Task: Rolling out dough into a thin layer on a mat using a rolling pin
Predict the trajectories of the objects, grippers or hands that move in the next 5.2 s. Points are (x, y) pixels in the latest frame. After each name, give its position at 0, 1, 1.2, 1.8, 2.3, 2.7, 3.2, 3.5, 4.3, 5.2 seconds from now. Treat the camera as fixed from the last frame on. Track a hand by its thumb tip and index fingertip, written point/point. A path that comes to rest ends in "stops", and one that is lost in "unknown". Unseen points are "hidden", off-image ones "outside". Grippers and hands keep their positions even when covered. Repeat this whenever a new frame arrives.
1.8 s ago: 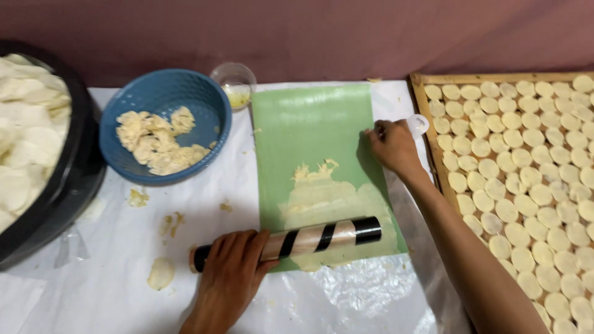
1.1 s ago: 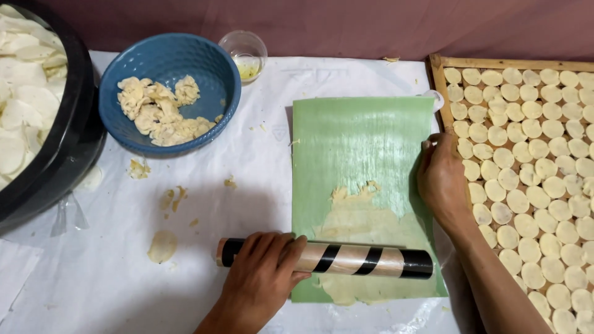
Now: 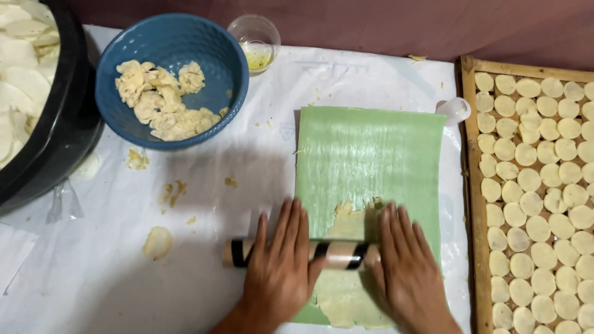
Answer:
black-striped rolling pin: (325, 254) (327, 231) (328, 215) (328, 173) (346, 148) (338, 202) (339, 261) (339, 213) (342, 221) (306, 217)
left hand: (329, 258)/(304, 214) (344, 254)/(329, 207) (346, 217)/(323, 175) (344, 169)/(336, 143) (325, 169)/(305, 155) (321, 225)/(308, 207) (339, 274)/(320, 229) (341, 185)/(322, 142) (322, 191)/(323, 185) (323, 189)/(317, 184)
right hand: (366, 257)/(385, 213) (365, 243)/(390, 201) (364, 207)/(379, 168) (384, 103)/(393, 80) outside/(347, 271) (332, 333)/(352, 252) (379, 275)/(394, 228) (375, 189)/(383, 158) (309, 171)/(311, 167) (198, 68)/(201, 66)

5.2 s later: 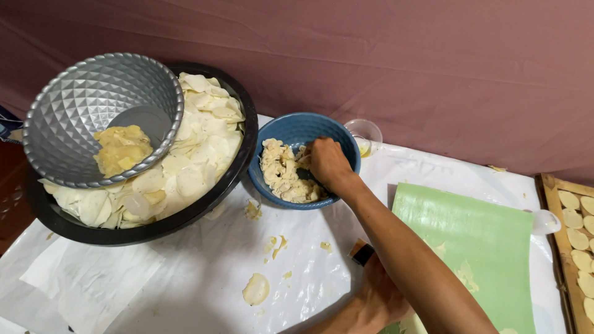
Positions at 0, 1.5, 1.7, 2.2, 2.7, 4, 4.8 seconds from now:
black-striped rolling pin: (408, 297) (431, 300) (439, 300) (418, 234) (421, 235) (425, 234) (441, 264)
green mat: (459, 274) (459, 274) (471, 294) (510, 281) stops
thin sheet of dough: (467, 297) (467, 297) outside (492, 317) stops
small piece of dough: hidden hidden hidden hidden (469, 332) outside outside
left hand: (425, 272)/(419, 266) (426, 324)/(425, 273) (425, 312)/(420, 285) (398, 242)/(404, 251) (400, 242)/(405, 254) (402, 249)/(406, 258) (417, 286)/(405, 281)
right hand: (310, 159)/(311, 157) outside/(475, 332) outside outside/(514, 326) outside/(458, 324) outside outside

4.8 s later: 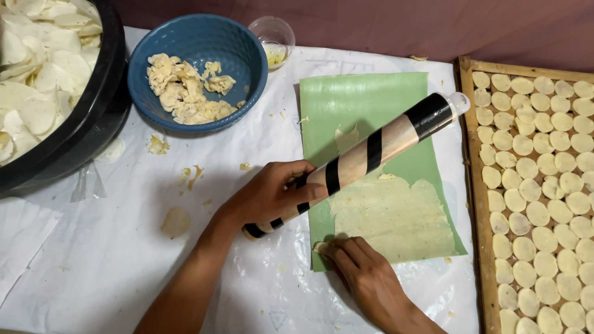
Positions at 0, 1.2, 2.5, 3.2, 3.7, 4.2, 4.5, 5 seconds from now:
black-striped rolling pin: (345, 169) (318, 213) (315, 217) (317, 240) (319, 268) (329, 245) (338, 243) (345, 241)
small piece of dough: (320, 248) hidden hidden (322, 221) stops
left hand: (320, 194)/(313, 192) (304, 233)/(297, 208) (308, 236)/(305, 193) (307, 245)/(293, 202) (303, 306)/(299, 263) (288, 252)/(295, 226) (303, 256)/(307, 221) (310, 260)/(308, 228)
right hand: (329, 270)/(323, 248) (331, 254)/(325, 228) (338, 213)/(355, 174) (347, 230)/(364, 190) (354, 293)/(364, 254) (357, 276)/(363, 234) (333, 264)/(322, 235) (336, 278)/(333, 244)

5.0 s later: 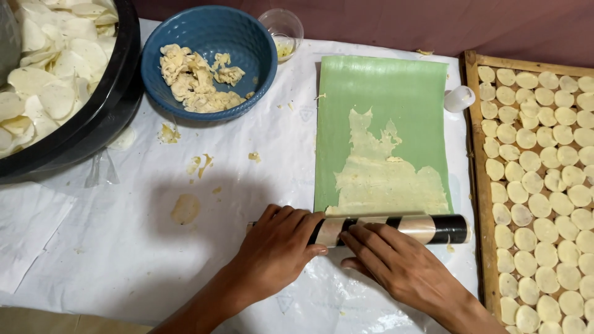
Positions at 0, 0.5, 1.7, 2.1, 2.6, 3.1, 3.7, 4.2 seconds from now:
black-striped rolling pin: (358, 231) (330, 166) (338, 223) (345, 262) (345, 276) (342, 277) (346, 266) (358, 215)
left hand: (324, 249)/(322, 218) (293, 206)/(283, 180) (319, 222)/(301, 182) (315, 289)/(323, 258) (311, 284)/(316, 261) (312, 283)/(318, 264) (316, 275)/(323, 249) (343, 207)/(333, 182)
right hand: (349, 267)/(346, 234) (351, 231)/(343, 221) (355, 213)/(370, 174) (383, 289)/(381, 254) (361, 290)/(341, 264) (396, 237)/(384, 223) (397, 233)/(388, 214) (396, 193)/(398, 171)

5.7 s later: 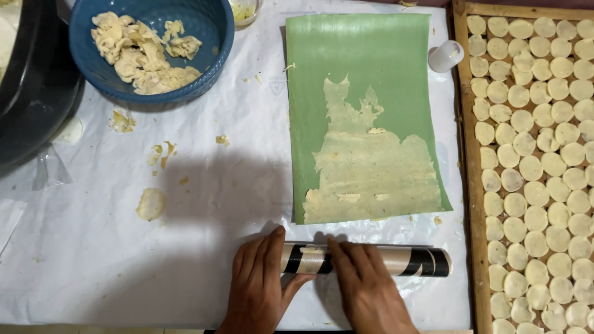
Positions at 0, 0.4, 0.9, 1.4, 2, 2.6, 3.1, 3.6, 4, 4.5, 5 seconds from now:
black-striped rolling pin: (343, 259) (341, 263) (338, 263) (337, 259) (340, 262) (340, 262) (306, 191) (316, 190) (317, 238) (310, 214) (306, 183)
left hand: (315, 276)/(282, 232) (301, 274)/(279, 235) (314, 277)/(281, 236) (314, 275)/(282, 233) (315, 274)/(283, 234) (305, 273)/(291, 239) (275, 211)/(258, 175) (294, 166)/(277, 135) (288, 266)/(274, 225) (295, 216)/(264, 171) (283, 183)/(266, 138)
right hand: (345, 276)/(331, 238) (305, 283)/(294, 259) (383, 209)/(377, 197) (354, 207)/(346, 192) (346, 209)/(338, 198) (307, 214)/(300, 202) (354, 179)/(363, 163) (354, 178)/(368, 140) (353, 273)/(365, 232) (343, 221)/(356, 175) (330, 149)/(344, 117)

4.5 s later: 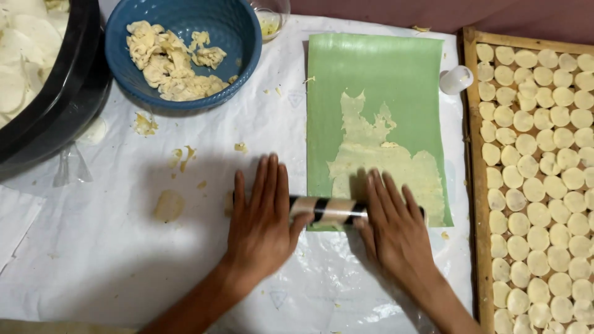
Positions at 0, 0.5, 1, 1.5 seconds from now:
black-striped rolling pin: (325, 211) (320, 182) (319, 182) (322, 175)
left hand: (310, 212)/(282, 169) (300, 180)/(285, 138) (288, 192)/(291, 155) (296, 170)/(286, 143)
right hand: (357, 219)/(369, 176) (345, 151)/(357, 122) (316, 197)/(317, 162) (326, 195)/(315, 167)

